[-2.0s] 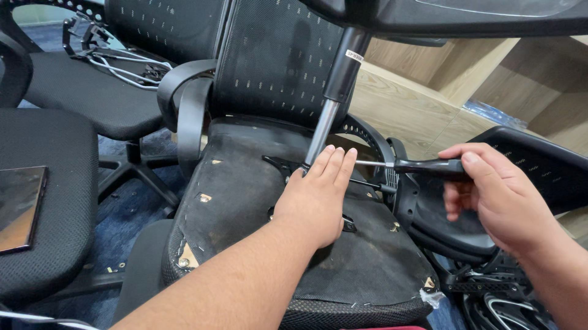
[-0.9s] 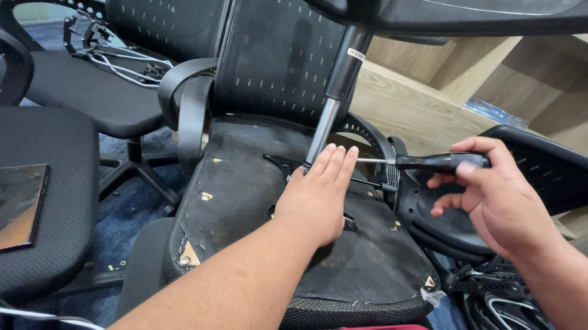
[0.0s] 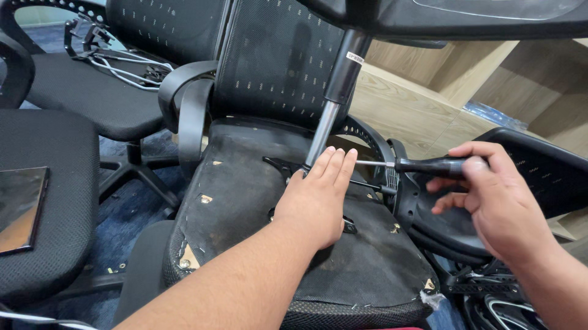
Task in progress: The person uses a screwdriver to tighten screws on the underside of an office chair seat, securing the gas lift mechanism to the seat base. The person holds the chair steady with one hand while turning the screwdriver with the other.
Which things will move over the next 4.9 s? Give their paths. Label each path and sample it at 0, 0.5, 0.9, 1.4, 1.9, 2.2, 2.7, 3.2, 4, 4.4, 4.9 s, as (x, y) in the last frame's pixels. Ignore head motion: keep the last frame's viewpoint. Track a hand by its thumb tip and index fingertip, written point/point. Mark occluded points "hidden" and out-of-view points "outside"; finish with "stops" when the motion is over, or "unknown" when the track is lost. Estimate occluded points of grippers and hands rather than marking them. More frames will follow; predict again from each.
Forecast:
black-handled screwdriver: (416, 166) (414, 168) (414, 169) (415, 169) (414, 170) (414, 170) (411, 176) stops
left hand: (335, 213)/(348, 150) (335, 217)/(348, 151) (338, 219)/(348, 152) (334, 218)/(347, 153) (338, 219)/(350, 152) (338, 222)/(349, 154) (334, 223)/(347, 159) stops
right hand: (473, 163)/(457, 156) (472, 155)/(441, 158) (468, 161)/(440, 164) (465, 158)/(443, 159) (461, 168)/(443, 160) (473, 162)/(451, 160) (454, 183)/(440, 167) (456, 194)/(447, 171) (453, 183)/(445, 167) (453, 181)/(448, 165) (456, 184)/(446, 166)

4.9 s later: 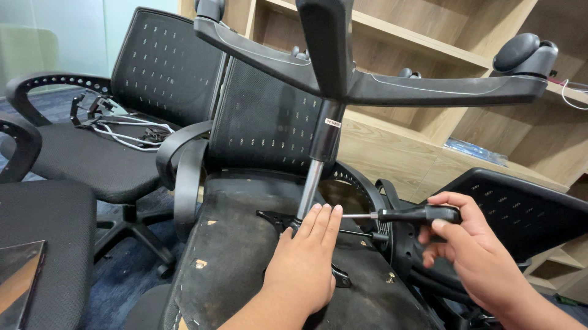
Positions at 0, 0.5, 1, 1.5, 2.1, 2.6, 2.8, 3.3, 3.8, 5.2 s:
right hand: (441, 223)/(430, 205) (443, 229)/(431, 209) (444, 224)/(428, 215) (449, 208)/(422, 209) (440, 225)/(431, 205) (439, 232)/(428, 206) (444, 213)/(427, 210) (444, 220)/(432, 208) (438, 224)/(434, 203) (445, 223)/(431, 205)

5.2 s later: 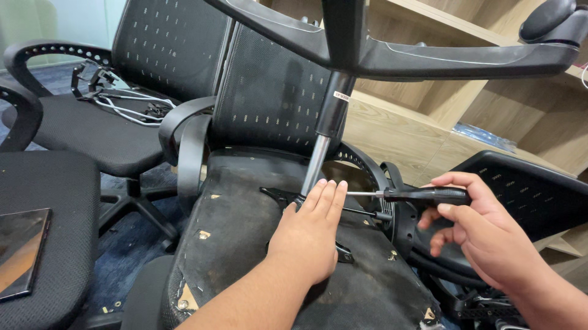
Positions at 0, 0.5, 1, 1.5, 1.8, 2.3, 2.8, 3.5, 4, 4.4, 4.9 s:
right hand: (449, 206)/(436, 188) (450, 207)/(440, 184) (452, 186)/(429, 187) (447, 192)/(434, 190) (454, 193)/(431, 188) (454, 188)/(434, 188) (448, 198)/(434, 187) (459, 188)/(435, 189) (445, 191)/(433, 189) (454, 186)/(432, 186) (447, 192)/(435, 189)

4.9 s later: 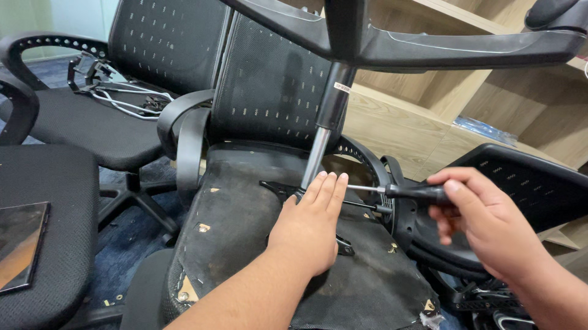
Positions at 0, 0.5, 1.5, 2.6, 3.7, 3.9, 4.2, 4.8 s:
right hand: (448, 185)/(436, 182) (448, 199)/(443, 178) (462, 183)/(438, 182) (450, 191)/(439, 176) (457, 180)/(432, 185) (452, 194)/(443, 180) (463, 181)/(433, 185) (452, 189)/(442, 175)

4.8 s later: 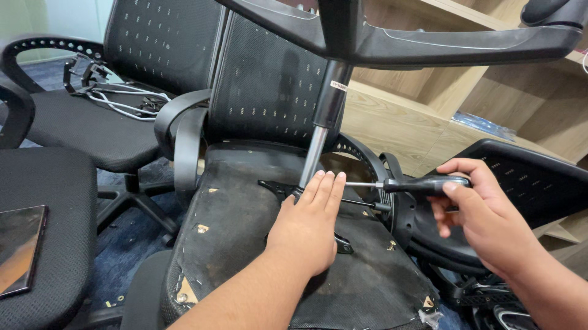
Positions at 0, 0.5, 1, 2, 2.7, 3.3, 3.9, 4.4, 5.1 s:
black-handled screwdriver: (404, 185) (404, 183) (404, 185) (404, 186) (423, 163) (384, 210) (381, 207) (403, 177) (390, 186)
left hand: (327, 237)/(338, 174) (326, 234)/(339, 173) (328, 238)/(338, 174) (329, 237)/(338, 174) (333, 223)/(329, 156) (335, 202)/(315, 172) (351, 237)/(342, 241) (291, 174)/(285, 182) (406, 215)/(421, 181)
right hand: (450, 187)/(441, 172) (449, 197)/(441, 175) (452, 194)/(442, 175) (449, 175)/(429, 176) (476, 160)/(466, 153) (410, 201)/(404, 201) (408, 207)/(402, 196) (443, 179)/(441, 170) (433, 207)/(447, 184)

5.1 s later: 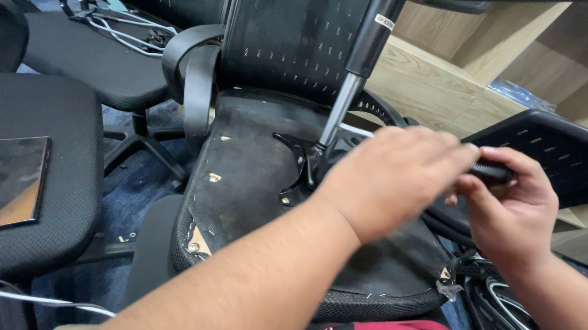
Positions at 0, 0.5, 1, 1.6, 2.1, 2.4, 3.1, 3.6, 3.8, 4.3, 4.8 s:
black-handled screwdriver: (423, 154) (404, 176) (527, 147) (515, 173) (512, 181) (498, 177) (485, 183) (487, 186) (487, 186) (486, 185) (460, 157)
left hand: (444, 185)/(469, 149) (468, 196)/(487, 181) (435, 255)/(418, 224) (428, 274)/(405, 235) (429, 246)/(407, 220) (407, 217)/(398, 207) (408, 218)/(400, 211) (410, 220)/(400, 214) (411, 223)/(399, 215) (410, 223)/(400, 214) (414, 224)/(400, 209)
right hand: (465, 182)/(485, 158) (464, 190)/(477, 171) outside/(559, 142) (558, 158)/(563, 124) (561, 174)/(526, 163) (535, 179)/(557, 151) (520, 176)/(541, 162) (522, 178)/(541, 164) (522, 177)/(541, 164) (518, 176)/(535, 155) (475, 138)/(485, 112)

